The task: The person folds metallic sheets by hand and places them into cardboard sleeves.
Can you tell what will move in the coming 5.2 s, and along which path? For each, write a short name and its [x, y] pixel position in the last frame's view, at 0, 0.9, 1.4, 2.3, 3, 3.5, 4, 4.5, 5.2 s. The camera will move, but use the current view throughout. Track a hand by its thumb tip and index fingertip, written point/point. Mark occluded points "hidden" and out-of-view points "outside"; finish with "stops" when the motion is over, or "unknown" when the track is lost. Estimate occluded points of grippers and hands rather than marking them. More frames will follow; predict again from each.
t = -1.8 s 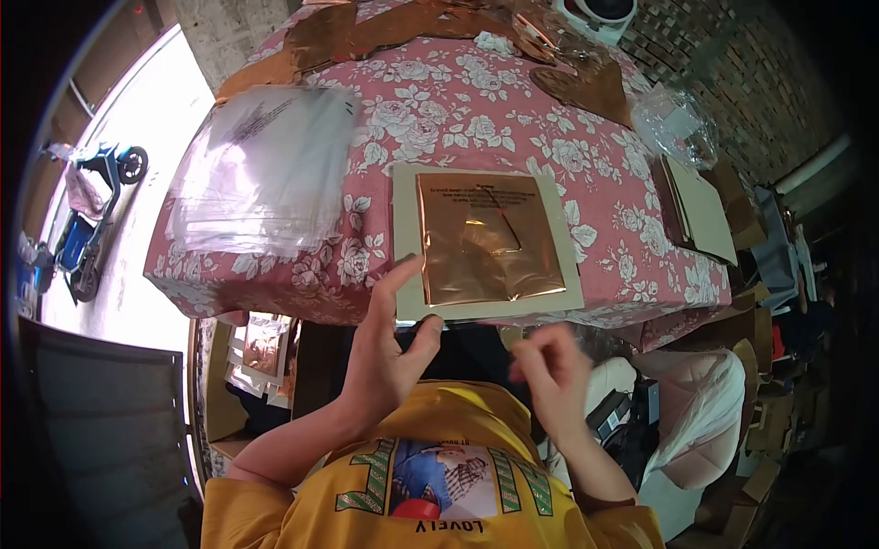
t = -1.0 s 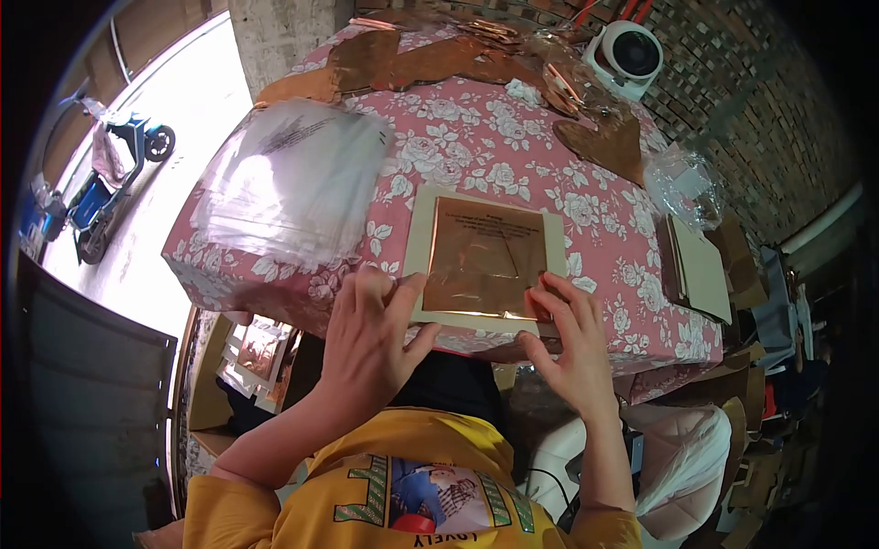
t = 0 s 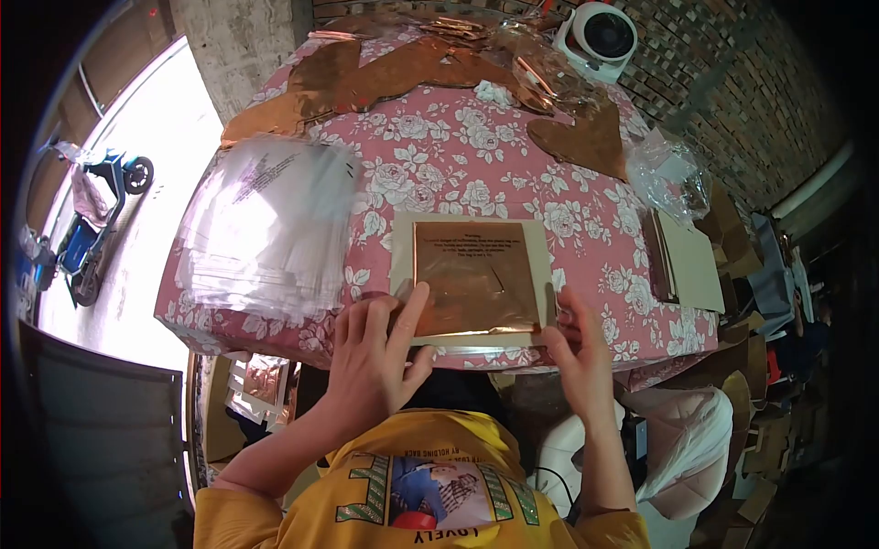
copper foil sheet on cardboard in clear bag: [472, 277] [497, 286] [495, 270] [489, 260] [490, 263] [491, 270] [481, 281] stops
left hand: [416, 352]/[422, 287] [414, 327]/[392, 266] [445, 330]/[417, 259] [428, 340]/[414, 272] [430, 340]/[417, 277] [435, 346]/[422, 283] [474, 203]/[470, 202] [485, 207]/[469, 218] [502, 199]/[482, 215]
right hand: [548, 332]/[567, 292] [577, 309]/[569, 300] [564, 319]/[565, 269] [549, 330]/[567, 274] [551, 333]/[566, 276] [552, 335]/[566, 280] stops

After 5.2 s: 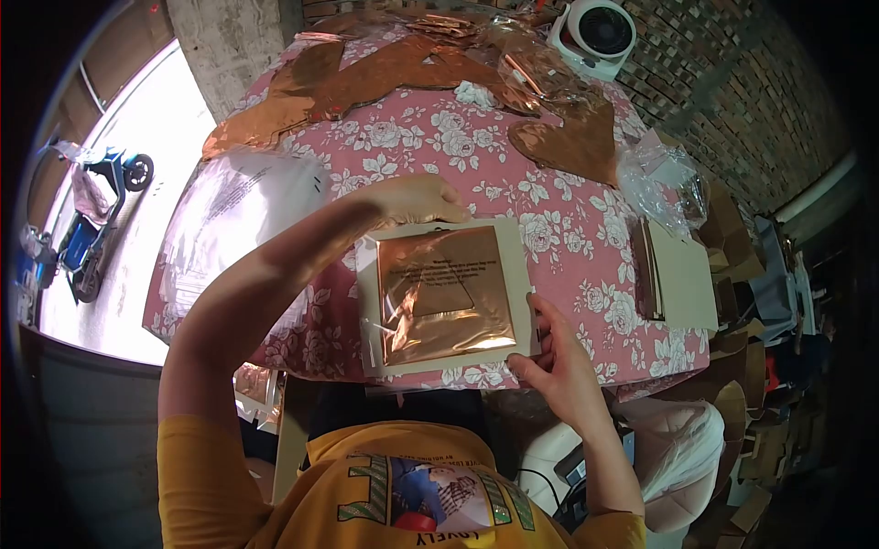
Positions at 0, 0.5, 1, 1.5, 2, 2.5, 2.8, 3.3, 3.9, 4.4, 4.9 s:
copper foil sheet on cardboard in clear bag: [442, 295] [440, 295] [437, 297] [439, 294] [440, 294] [441, 287] [447, 295] [450, 332] [447, 339] [445, 347] [445, 349]
left hand: [469, 213]/[450, 230] [468, 220]/[447, 233] [463, 219]/[441, 234] [472, 210]/[455, 216] [388, 381]/[378, 293] [388, 367]/[389, 300] [386, 372]/[392, 310] [398, 410]/[395, 362] [338, 313]/[341, 269] [386, 276]/[381, 264] [407, 278]/[394, 279]
right hand: [513, 363]/[534, 301] [511, 365]/[531, 301] [508, 359]/[527, 299] [509, 358]/[530, 300] [507, 361]/[529, 300] [512, 361]/[527, 295] [508, 359]/[530, 304] [519, 402]/[508, 392] [492, 397]/[486, 408] [502, 399]/[492, 408] [500, 399]/[490, 408]

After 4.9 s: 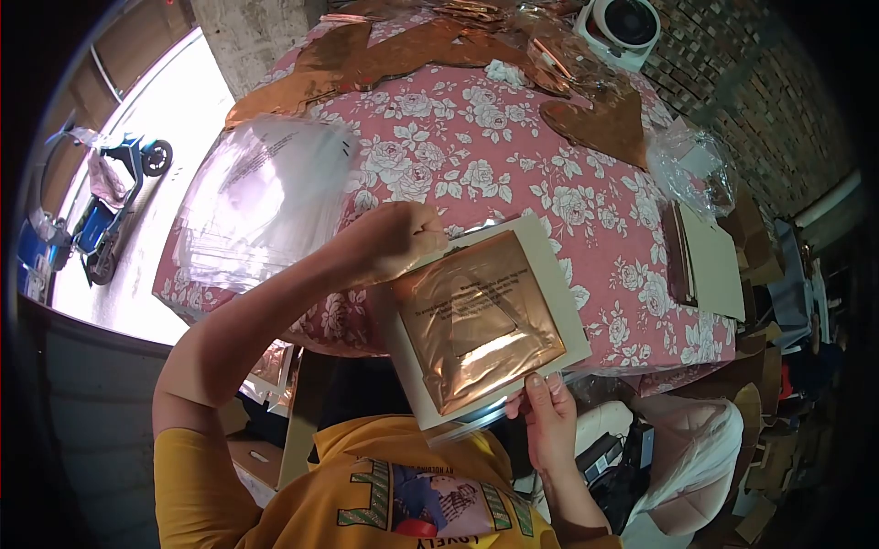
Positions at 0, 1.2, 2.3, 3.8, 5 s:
copper foil sheet on cardboard in clear bag: [477, 320] [475, 312] [473, 248] [471, 238] [479, 246]
left hand: [439, 242]/[424, 244] [441, 224]/[451, 214] [446, 330]/[477, 267] [481, 315]/[475, 262] [494, 314]/[510, 244]
right hand: [533, 377]/[521, 387] [516, 376]/[510, 382] [648, 312]/[631, 305] [686, 170]/[685, 174] [621, 285]/[634, 276]

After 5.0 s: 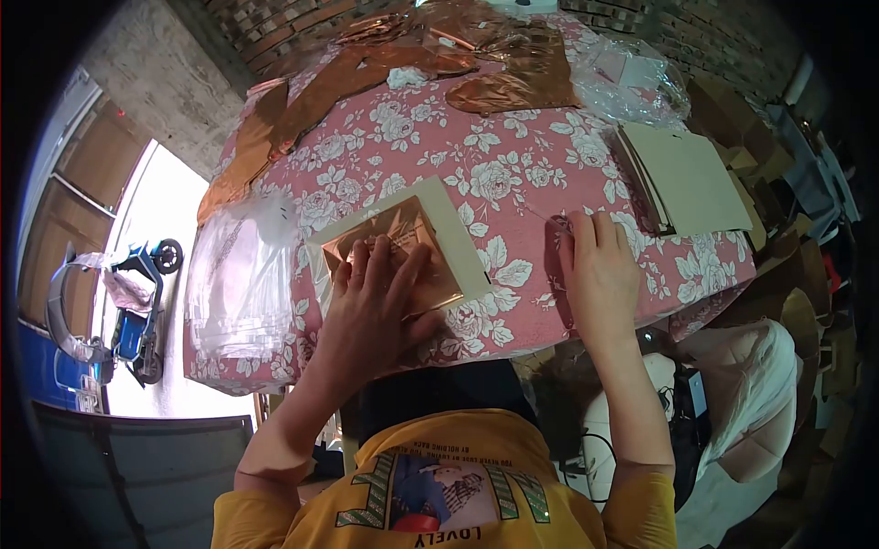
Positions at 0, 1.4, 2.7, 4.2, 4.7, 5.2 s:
left hand: [434, 316]/[421, 248] [430, 305]/[421, 253] [411, 294]/[422, 232] [415, 286]/[417, 231] [417, 289]/[415, 236] [410, 278]/[410, 240]
right hand: [569, 242]/[578, 227] [470, 337]/[471, 309] [413, 311]/[438, 298] [420, 274]/[435, 226] [413, 287]/[419, 240] [386, 317]/[404, 248]

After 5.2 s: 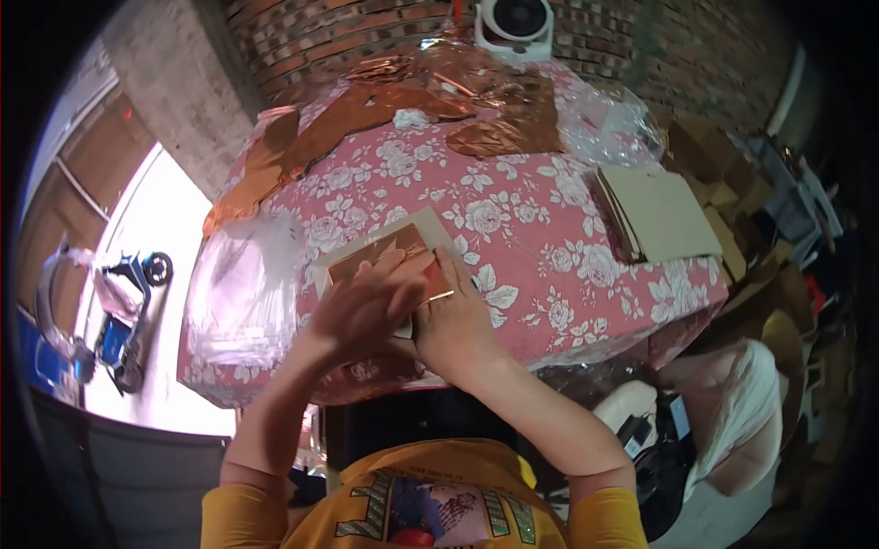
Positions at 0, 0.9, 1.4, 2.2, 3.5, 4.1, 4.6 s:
copper foil sheet on cardboard in clear bag: [390, 273] [388, 284] [390, 287] [389, 289] [385, 289] stops
left hand: [412, 295]/[413, 263] [395, 268]/[411, 237] [439, 287]/[414, 241] [437, 281]/[411, 236] [424, 273]/[406, 246] [421, 302]/[400, 251] [412, 335]/[400, 274]
right hand: [387, 331]/[406, 271] [390, 349]/[409, 276] [516, 305]/[516, 275] [517, 340]/[514, 328] [445, 306]/[436, 279] [444, 309]/[434, 283] [457, 314]/[447, 287]

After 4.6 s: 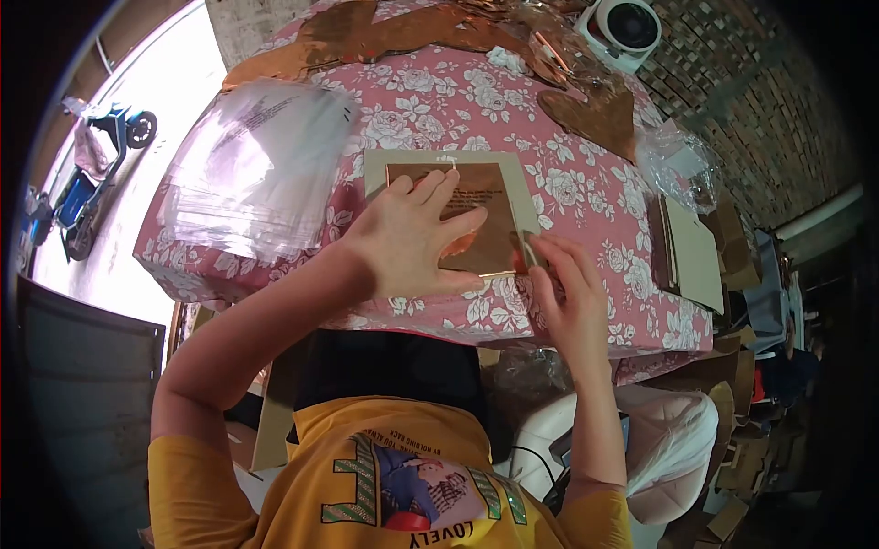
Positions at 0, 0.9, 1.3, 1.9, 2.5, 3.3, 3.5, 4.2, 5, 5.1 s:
thin adhesive liner strip: hidden [416, 320] [411, 321] [415, 324] [416, 366] hidden hidden hidden hidden hidden
left hand: [467, 279]/[474, 207] [456, 281]/[475, 226] [455, 285]/[476, 231] [459, 283]/[473, 231] [460, 285]/[479, 230] [461, 275]/[455, 239] [436, 271]/[428, 239] [378, 303]/[430, 244] [380, 288]/[433, 246] [377, 287]/[430, 250]
right hand: [532, 275]/[535, 244] [469, 331]/[469, 305] [469, 331]/[465, 313] [471, 342]/[465, 330] [450, 396]/[449, 390] [489, 330]/[503, 301] [490, 314]/[508, 307] [477, 321]/[507, 307] [484, 291]/[516, 288] [482, 288]/[517, 281]

